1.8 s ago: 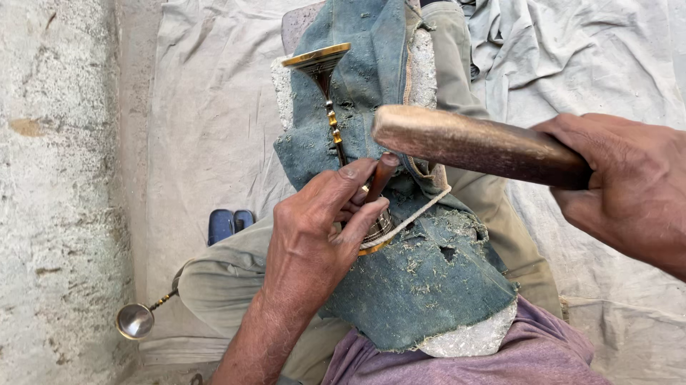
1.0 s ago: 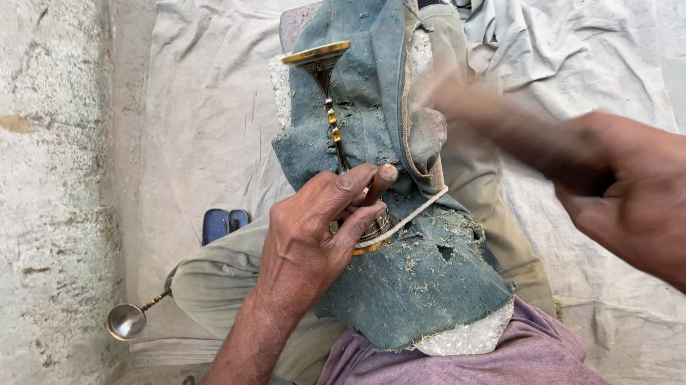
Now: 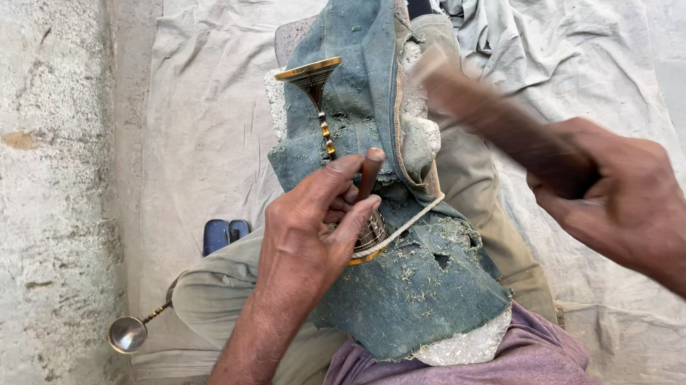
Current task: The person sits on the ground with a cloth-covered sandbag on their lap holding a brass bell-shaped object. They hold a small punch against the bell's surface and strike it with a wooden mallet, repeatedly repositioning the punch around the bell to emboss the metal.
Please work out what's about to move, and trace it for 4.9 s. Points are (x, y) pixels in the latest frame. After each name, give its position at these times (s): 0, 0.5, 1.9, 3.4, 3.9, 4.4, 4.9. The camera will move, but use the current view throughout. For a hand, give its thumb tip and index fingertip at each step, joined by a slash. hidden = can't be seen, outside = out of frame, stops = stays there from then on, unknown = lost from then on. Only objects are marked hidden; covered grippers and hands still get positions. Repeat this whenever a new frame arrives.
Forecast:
wooden mallet stick: (507, 126) (482, 113) (475, 125) (487, 108) (521, 71) (548, 66) (466, 131)
small metal punch: (368, 176) (368, 175) (375, 178) (367, 164) (361, 163) (367, 163) (369, 166)
right hand: (537, 191)/(533, 149) (532, 167)/(525, 127) (540, 176)/(520, 146) (537, 164)/(535, 129) (519, 164)/(515, 120) (528, 130)/(531, 100) (542, 163)/(518, 131)

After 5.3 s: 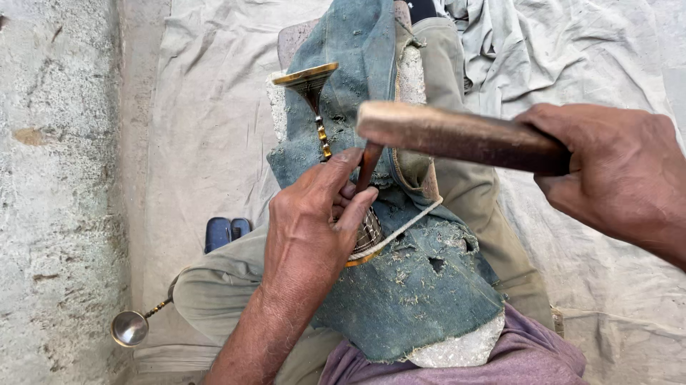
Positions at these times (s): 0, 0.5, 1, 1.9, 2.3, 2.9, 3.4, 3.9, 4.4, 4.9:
wooden mallet stick: (464, 136) (501, 82) (533, 68) (553, 123) (510, 101) (542, 81) (515, 130) (508, 119) (501, 139) (579, 218)
small metal punch: (367, 169) (367, 166) (368, 167) (348, 170) (365, 170) (374, 172) (370, 170) (371, 170) (371, 185) (328, 180)
left hand: (375, 195)/(359, 148) (373, 198)/(360, 152) (375, 200)/(360, 152) (363, 202)/(346, 148) (375, 205)/(360, 152) (382, 208)/(371, 158) (380, 206)/(365, 152) (379, 207)/(364, 153) (373, 213)/(370, 169) (355, 208)/(337, 174)
right hand: (546, 169)/(531, 147) (518, 149)/(513, 114) (517, 145)/(517, 108) (527, 193)/(541, 135) (536, 175)/(533, 108) (561, 165)/(549, 92) (562, 171)/(522, 128) (556, 168)/(527, 115) (550, 197)/(548, 139) (595, 323)/(575, 256)

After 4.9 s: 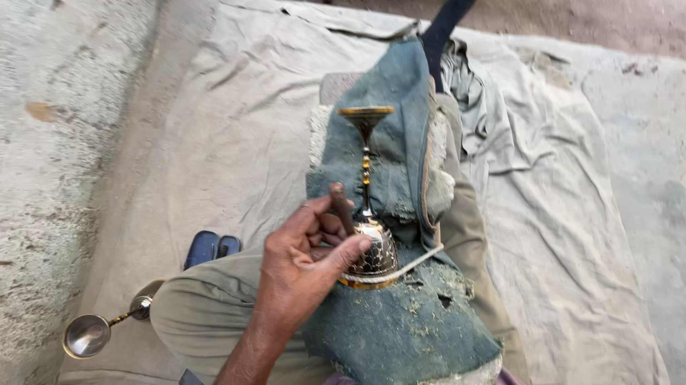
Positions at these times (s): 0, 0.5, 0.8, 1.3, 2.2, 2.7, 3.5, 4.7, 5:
wooden mallet stick: (560, 280) outside (581, 290) (585, 307) (523, 279) (527, 307) (542, 301) (494, 212) (503, 204)
small metal punch: (343, 210) (398, 230) (426, 240) (435, 256) (439, 270) (448, 283) (203, 259) (386, 219) (391, 225)
left hand: (364, 240)/(351, 206) (393, 263)/(398, 215) (404, 271)/(440, 231) (410, 273)/(446, 245) (438, 266)/(424, 268) (462, 291)/(447, 277) (203, 275)/(205, 247) (390, 249)/(389, 201) (389, 254)/(390, 208)
right hand: (578, 377)/(560, 312) outside/(546, 339) (535, 347)/(550, 300) (512, 339)/(531, 323) (505, 287)/(516, 275) (476, 277)/(497, 271) (470, 309)/(489, 298) (532, 254)/(528, 224) (528, 250)/(516, 213)

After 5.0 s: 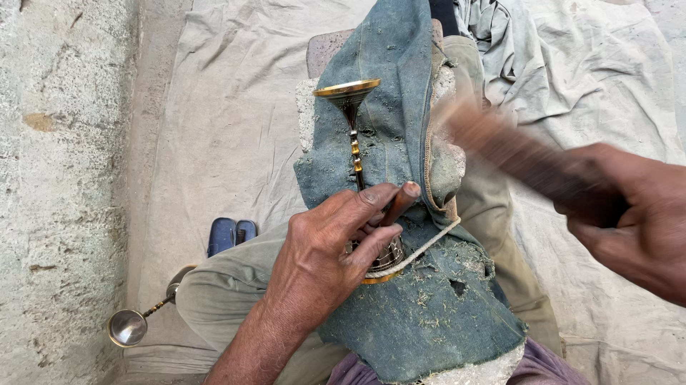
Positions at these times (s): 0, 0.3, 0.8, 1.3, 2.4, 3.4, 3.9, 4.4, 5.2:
wooden mallet stick: (531, 163) (532, 163) (550, 155) (518, 173) (474, 155) (495, 110) (507, 88) (476, 142) (515, 81)
small metal punch: (398, 205) (401, 205) (401, 200) (399, 198) (389, 196) (385, 184) (392, 185) stops
left hand: (397, 236)/(394, 187) (398, 235)/(397, 187) (400, 231)/(399, 181) (401, 231)/(395, 179) (394, 228)/(384, 177) (394, 223)/(383, 169) (396, 221)/(387, 169) stops
right hand: (561, 213)/(546, 172) (560, 209)/(551, 185) (565, 206)/(556, 170) (567, 199)/(551, 166) (552, 178)/(531, 142) (547, 182)/(538, 141) (526, 172)/(523, 138) (557, 181)/(535, 146) (539, 175)/(533, 141)

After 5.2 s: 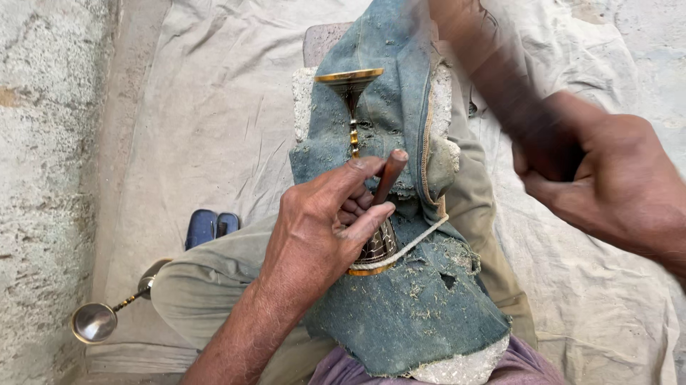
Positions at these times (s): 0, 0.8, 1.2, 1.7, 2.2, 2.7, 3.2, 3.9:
wooden mallet stick: (504, 86) (508, 92) (510, 110) (599, 124) (533, 140) (516, 222) (507, 229) (495, 238)
small metal punch: (388, 178) (383, 178) (380, 179) (386, 183) (386, 169) (272, 174) (241, 228) (319, 218)
engraved brass goblet: (355, 153) (355, 153) (355, 153) (355, 153) (355, 153) (355, 153) (351, 189) (356, 183)
left hand: (391, 214)/(379, 163) (388, 218)/(380, 162) (384, 214)/(376, 157) (391, 213)/(383, 164) (388, 204)/(386, 152) (298, 201)/(270, 163) (254, 239)/(236, 224) (339, 246)/(327, 211)
right hand: (522, 176)/(518, 144) (525, 171)/(524, 139) (543, 178)/(539, 131) (535, 204)/(550, 177) (511, 210)/(527, 128) (493, 244)/(519, 195) (395, 259)/(415, 200) (492, 278)/(489, 232)

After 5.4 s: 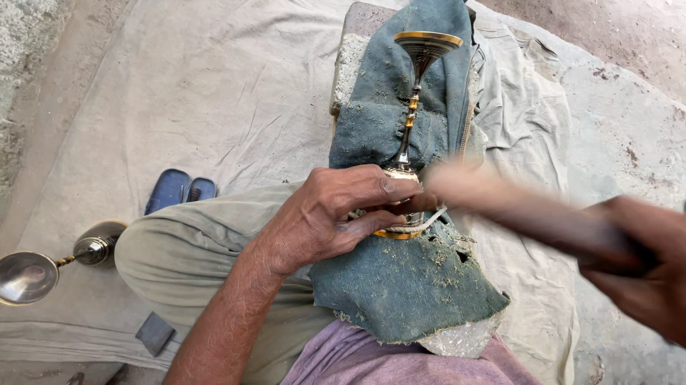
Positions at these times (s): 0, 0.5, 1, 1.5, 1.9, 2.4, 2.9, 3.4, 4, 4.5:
wooden mallet stick: (536, 217) (624, 123) (415, 105) (368, 89) (392, 118) (376, 77) (413, 86) (437, 131) (427, 65) (449, 152)
small metal punch: (411, 204) (348, 176) (336, 186) (338, 184) (344, 181) (345, 180) (346, 178) (350, 178) (357, 182) (366, 184)
left hand: (397, 225)/(415, 185) (377, 192)/(351, 166) (369, 199)/(330, 168) (370, 199)/(331, 163) (372, 198)/(341, 163) (371, 199)/(342, 157) (367, 200)/(342, 161) (368, 201)/(346, 155) (372, 204)/(356, 157) (378, 206)/(366, 160)
right hand: (575, 266)/(572, 234) (530, 204)/(555, 146) (553, 104)/(507, 61) (535, 93)/(486, 77) (538, 100)/(502, 89) (542, 118)/(508, 95) (547, 128)/(518, 98) (552, 137)/(518, 114) (535, 149)/(519, 108) (546, 162)/(523, 138)

